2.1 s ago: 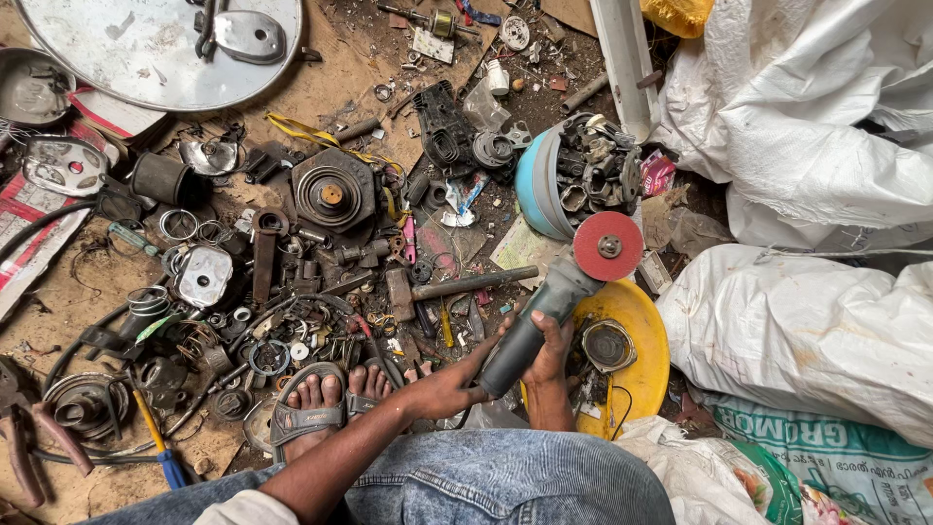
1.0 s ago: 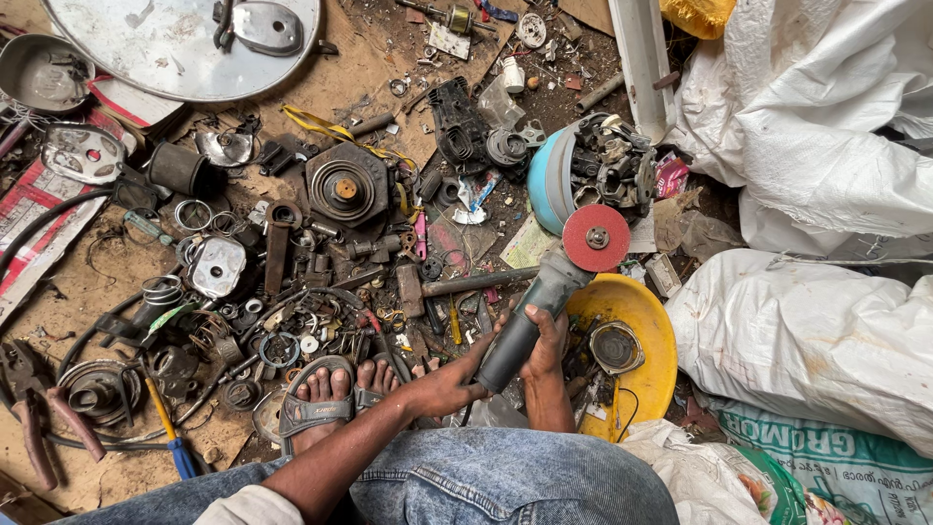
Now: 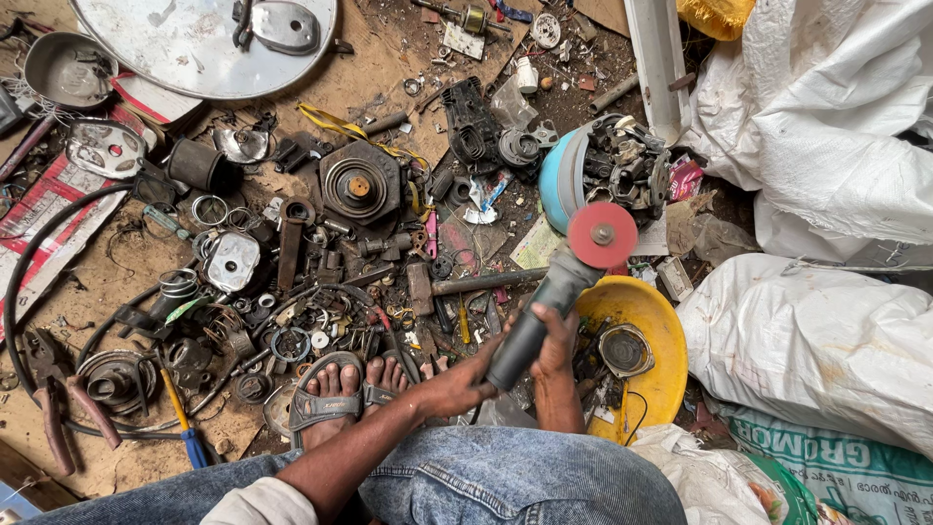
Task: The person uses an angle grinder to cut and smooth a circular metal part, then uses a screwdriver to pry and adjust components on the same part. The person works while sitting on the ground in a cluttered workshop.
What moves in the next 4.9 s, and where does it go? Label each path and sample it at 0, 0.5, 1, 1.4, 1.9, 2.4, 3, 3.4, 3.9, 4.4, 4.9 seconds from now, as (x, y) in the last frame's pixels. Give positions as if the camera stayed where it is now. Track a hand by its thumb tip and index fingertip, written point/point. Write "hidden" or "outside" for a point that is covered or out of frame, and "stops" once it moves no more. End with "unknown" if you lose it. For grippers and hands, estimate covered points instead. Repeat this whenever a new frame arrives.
angle grinder with red disc: (555, 293) (548, 288) (482, 266) (445, 243) (440, 242) (439, 242) stops
left hand: (500, 395)/(500, 333) (353, 248)/(324, 178) (366, 225)/(341, 149) (362, 228)/(344, 153) (363, 231)/(346, 155) (356, 233)/(351, 157) (365, 229)/(347, 159) (359, 235)/(344, 160) stops
right hand: (534, 308)/(533, 292) (527, 308)/(544, 280) (463, 296)/(485, 253) (441, 274)/(459, 237) (435, 275)/(459, 231) (434, 274)/(451, 235) (433, 276)/(452, 235) (430, 277)/(450, 235) (433, 280)/(458, 235) stops

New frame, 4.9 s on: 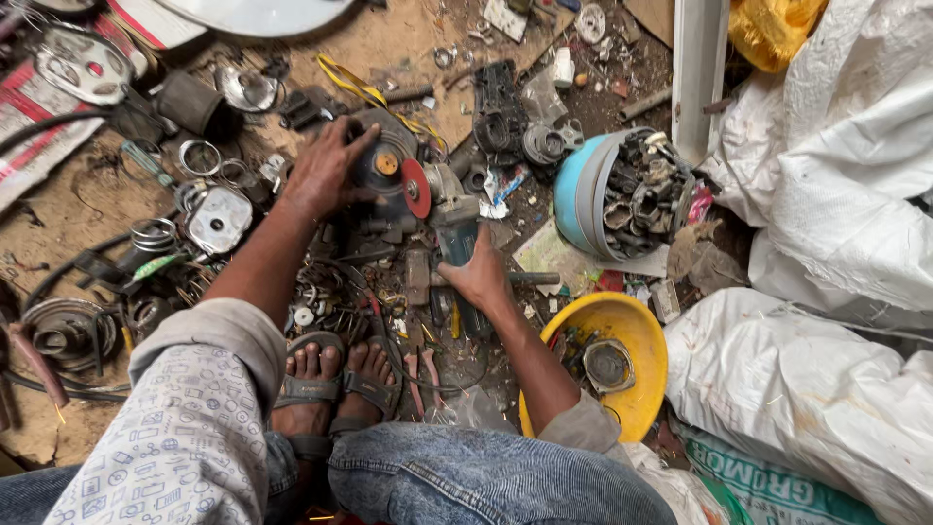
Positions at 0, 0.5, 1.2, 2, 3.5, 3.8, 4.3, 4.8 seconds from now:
angle grinder with red disc: (455, 236) (454, 235) (511, 274) (487, 255) (451, 235) stops
left hand: (373, 203)/(377, 124) (374, 205)/(376, 124) (397, 211)/(376, 121) (365, 190)/(368, 122) (366, 198)/(360, 119) (366, 195)/(362, 124) (365, 195)/(361, 126) (360, 176)/(362, 129)
right hand: (443, 265)/(479, 224) (444, 266)/(476, 223) (492, 296)/(514, 269) (468, 286)/(497, 252) (438, 270)/(463, 230) stops

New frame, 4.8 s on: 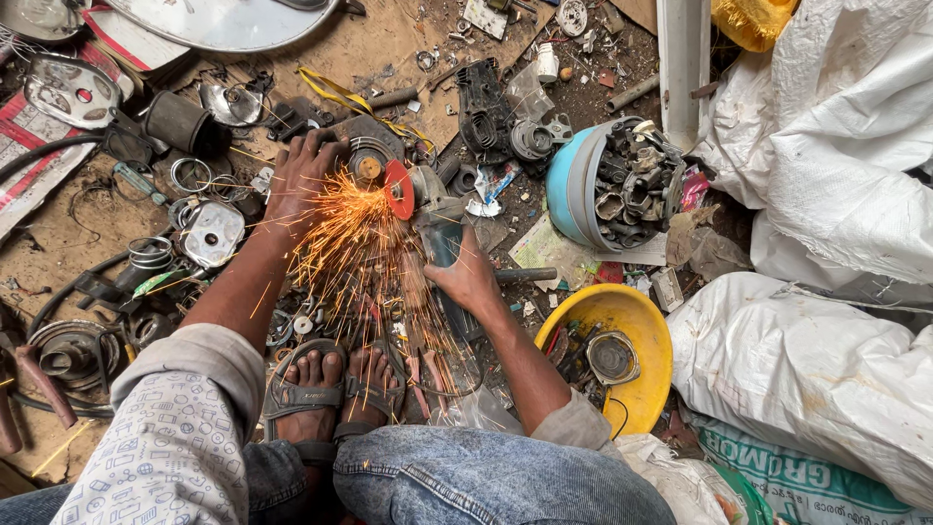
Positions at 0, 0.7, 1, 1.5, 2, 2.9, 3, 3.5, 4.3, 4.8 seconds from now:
angle grinder with red disc: (439, 238) (439, 239) (438, 241) (438, 241) (438, 240) (506, 273) (518, 270) (543, 292) (508, 348) (499, 341)
left hand: (348, 190)/(346, 144) (356, 211)/(343, 145) (353, 209)/(344, 146) (357, 211)/(343, 145) (360, 212)/(342, 146) (447, 324)/(458, 291) (484, 379)/(498, 341) (480, 397)/(518, 388) (410, 293)/(406, 276) (348, 240)/(336, 231)
right hand: (428, 270)/(456, 231) (427, 272)/(454, 233) (427, 272)/(455, 232) (427, 276)/(455, 235) (426, 275)/(453, 238) (493, 295)/(498, 271) (502, 295)/(506, 276) (528, 313)/(514, 298) (485, 354)/(501, 342) (479, 348)/(493, 335)

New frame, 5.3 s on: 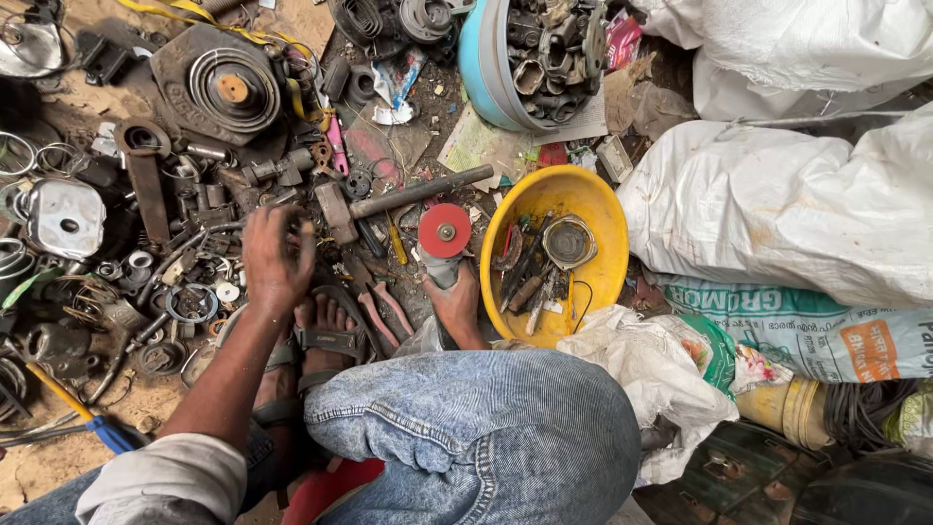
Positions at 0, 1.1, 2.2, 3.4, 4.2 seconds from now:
angle grinder with red disc: (443, 265) (442, 236) (444, 232) (450, 199) (458, 193)
left hand: (304, 224)/(298, 212) (289, 224)/(279, 206) (287, 222)/(278, 207) (291, 225)/(277, 207) (282, 227)/(275, 210)
right hand: (423, 274)/(445, 263) (423, 244)/(448, 231) (421, 259)/(465, 226) (436, 221)/(473, 192) (441, 223)/(483, 190)

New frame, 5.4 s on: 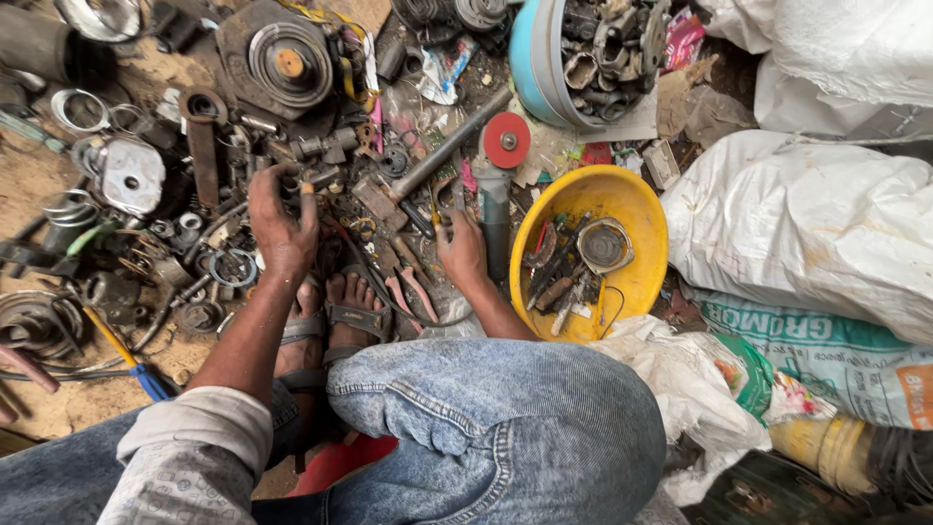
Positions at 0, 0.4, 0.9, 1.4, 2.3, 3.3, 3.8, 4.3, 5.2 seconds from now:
circular metal part with orange hub: (289, 63) (289, 61) (297, 78) (309, 266) (227, 500) (235, 501) outside (251, 510) outside
small yellow-handled screwdriver: (436, 217) (444, 235) (482, 188) (443, 253) (279, 522) (303, 516) outside (322, 524) outside
left hand: (306, 187)/(293, 170) (324, 89)/(212, 39) (300, 88)/(251, 53) (333, 299)/(223, 236) (290, 501)/(234, 429) (292, 504)/(248, 438) outside/(230, 435) (130, 475)/(239, 407) (64, 497)/(225, 412)
right hand: (437, 227)/(442, 215) (439, 240)/(445, 226) (473, 197)/(466, 191) (356, 256)/(370, 254) (401, 458)/(327, 438) (389, 444)/(334, 433) (365, 497)/(296, 469) (366, 465)/(285, 444) (377, 499)/(308, 498)

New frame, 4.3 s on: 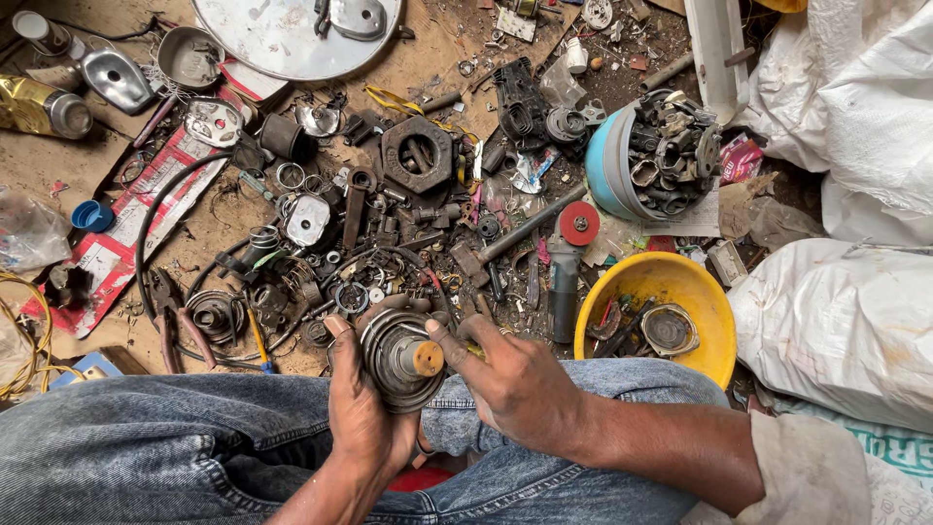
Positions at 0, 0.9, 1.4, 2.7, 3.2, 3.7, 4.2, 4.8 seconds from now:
circular metal part with orange hub: (404, 359) (387, 361) (387, 355) (361, 357) (369, 363) stops
small yellow-handled screwdriver: (466, 347) (448, 347) (459, 363) (455, 359) (453, 365) stops
left hand: (328, 324)/(398, 301) (301, 315)/(394, 296) (313, 313)/(396, 287) (285, 312)/(361, 293) (296, 325)/(367, 301) (299, 318)/(373, 302) (290, 314)/(372, 298) (287, 323)/(368, 304)
right hand: (472, 373)/(431, 322) (492, 367)/(455, 337) (486, 377)/(464, 354) (487, 376)/(467, 349) (476, 379)/(463, 357) (461, 376)/(453, 360) (467, 368)/(455, 356) (470, 377)/(453, 356)

